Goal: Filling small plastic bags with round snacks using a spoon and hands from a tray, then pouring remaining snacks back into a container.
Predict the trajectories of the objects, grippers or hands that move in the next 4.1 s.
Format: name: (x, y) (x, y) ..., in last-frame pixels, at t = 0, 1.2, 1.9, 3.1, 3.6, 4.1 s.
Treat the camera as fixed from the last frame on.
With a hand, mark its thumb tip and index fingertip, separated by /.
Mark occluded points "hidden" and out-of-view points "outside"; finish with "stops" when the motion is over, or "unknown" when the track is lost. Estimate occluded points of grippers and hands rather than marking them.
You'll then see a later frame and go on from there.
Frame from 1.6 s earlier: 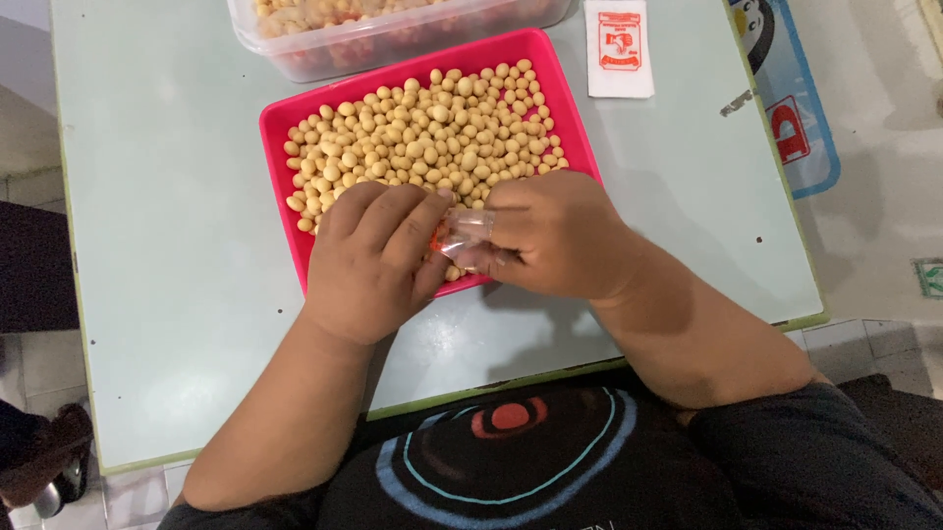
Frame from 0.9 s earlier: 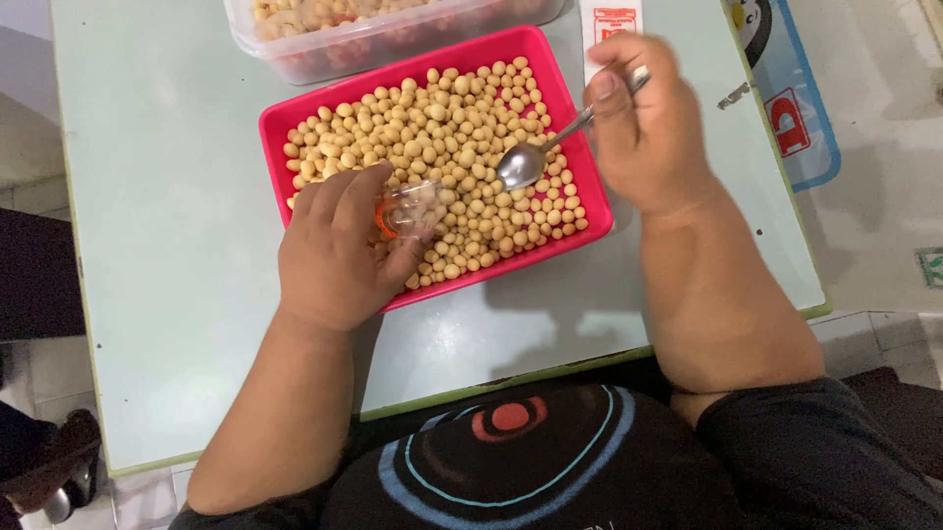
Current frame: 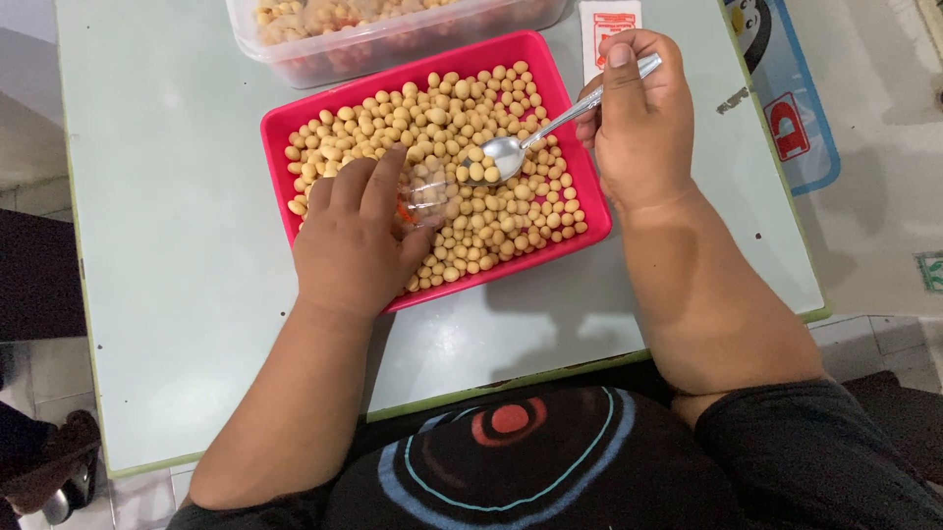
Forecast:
small clear plastic bag with orange print: (418, 199) (416, 204) (427, 202) (411, 215) (470, 237) (449, 261)
metal spoon: (557, 121) (557, 120) (553, 131) hidden hidden (533, 115)
left hand: (433, 220)/(397, 151) (428, 227)/(398, 165) (441, 228)/(404, 164) (447, 246)/(413, 186) (461, 277)/(407, 188) (455, 286)/(458, 241)
right hand: (620, 45)/(606, 56) (593, 56)/(584, 62) (615, 58)/(602, 65) (480, 252)/(485, 207) (492, 205)/(499, 209) (502, 246)/(483, 215)

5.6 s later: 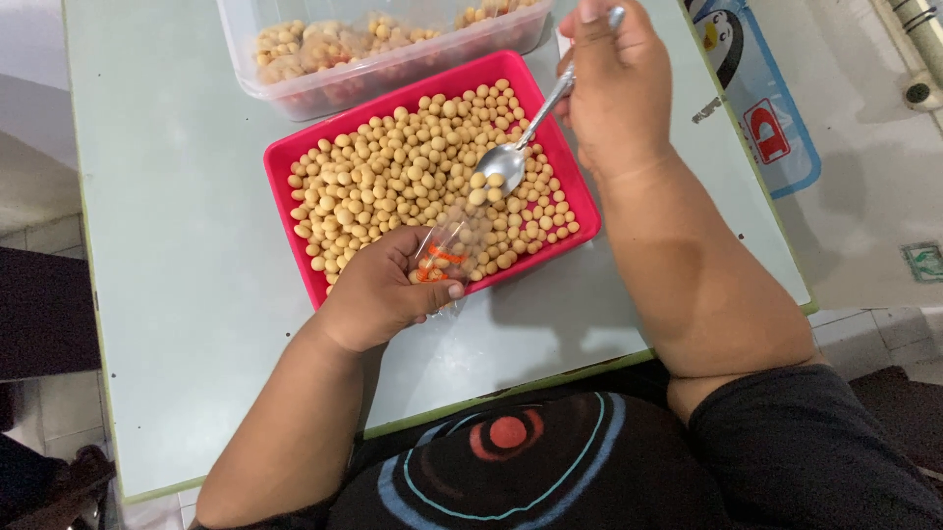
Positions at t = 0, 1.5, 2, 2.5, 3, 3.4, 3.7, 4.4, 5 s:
small clear plastic bag with orange print: (446, 255) (453, 244) (459, 246) (451, 240) (447, 233) (428, 229) (412, 221) (352, 205) (403, 238)
metal spoon: (542, 112) (553, 122) (519, 133) (549, 109) (489, 148) (506, 176) (601, 101) (594, 160) (553, 155)
left hand: (462, 289)/(463, 254) (462, 287)/(467, 242) (465, 290)/(468, 251) (460, 284)/(458, 230) (461, 276)/(457, 233) (451, 259)/(447, 197) (434, 258)/(419, 204) (373, 228)/(353, 179) (420, 266)/(414, 210)
right hand: (590, 5)/(568, 36) (597, 31)/(577, 49) (545, 43)/(535, 67) (590, 12)/(568, 42) (514, 88)/(499, 84) (613, 179)/(600, 152) (721, 85)/(663, 78) (535, 172)/(541, 163) (411, 236)/(402, 191)

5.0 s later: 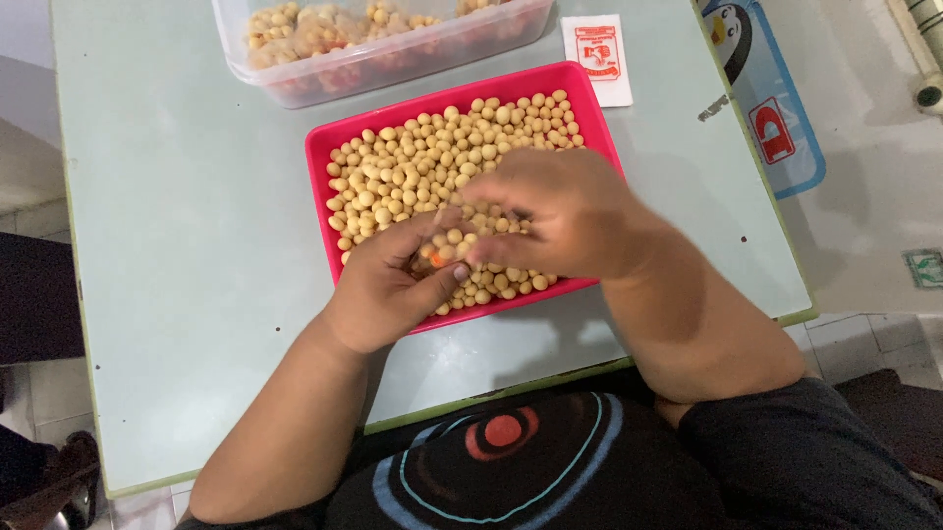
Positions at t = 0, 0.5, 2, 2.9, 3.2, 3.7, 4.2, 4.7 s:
small clear plastic bag with orange print: (449, 243) (428, 248) (457, 262) (424, 246) (454, 260) (463, 253) (446, 244) (420, 238)
metal spoon: (605, 165) (565, 162) (575, 122) (545, 127) (568, 123) (560, 137) (592, 129) (563, 136)
left hand: (465, 272)/(463, 215) (454, 273)/(450, 226) (470, 308)/(467, 245) (450, 282)/(436, 216) (459, 276)/(474, 235) (480, 292)/(478, 231) (448, 272)/(447, 220) (411, 252)/(413, 206)
right hand: (472, 248)/(463, 200) (576, 121)/(533, 127) (628, 34)/(620, 32) (560, 79)/(560, 78) (608, 41)/(608, 47) (607, 56)/(598, 64) (698, 93)/(681, 77) (574, 79)/(569, 89)

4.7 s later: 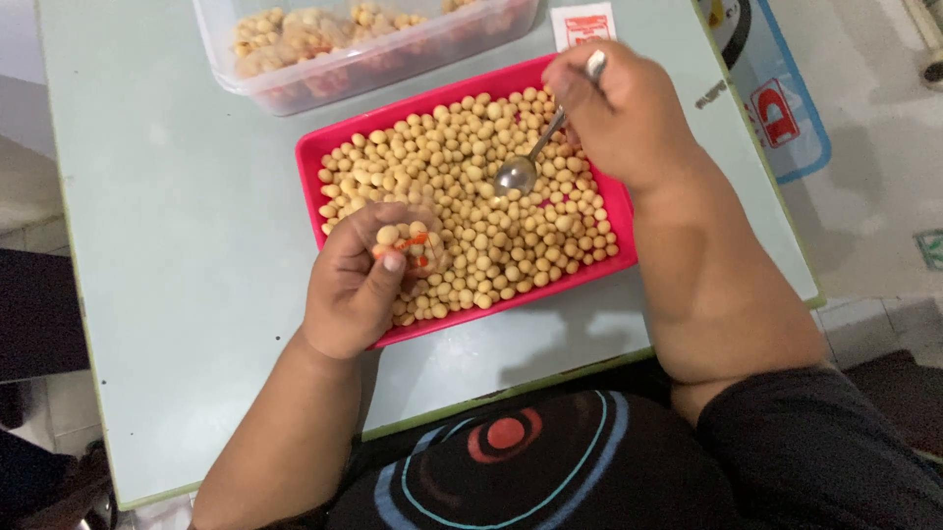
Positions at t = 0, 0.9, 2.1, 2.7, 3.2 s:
small clear plastic bag with orange print: (408, 243) (449, 257) (449, 254) (444, 254) (440, 256)
metal spoon: (548, 131) (532, 146) (558, 125) (546, 152) hidden
left hand: (399, 258)/(400, 211) (468, 283)/(471, 239) (462, 289)/(453, 226) (458, 283)/(454, 230) (450, 288)/(441, 238)
right hand: (555, 73)/(553, 82) (589, 70)/(578, 69) (612, 32)/(602, 49) (636, 107)/(610, 89) (500, 254)/(494, 199)

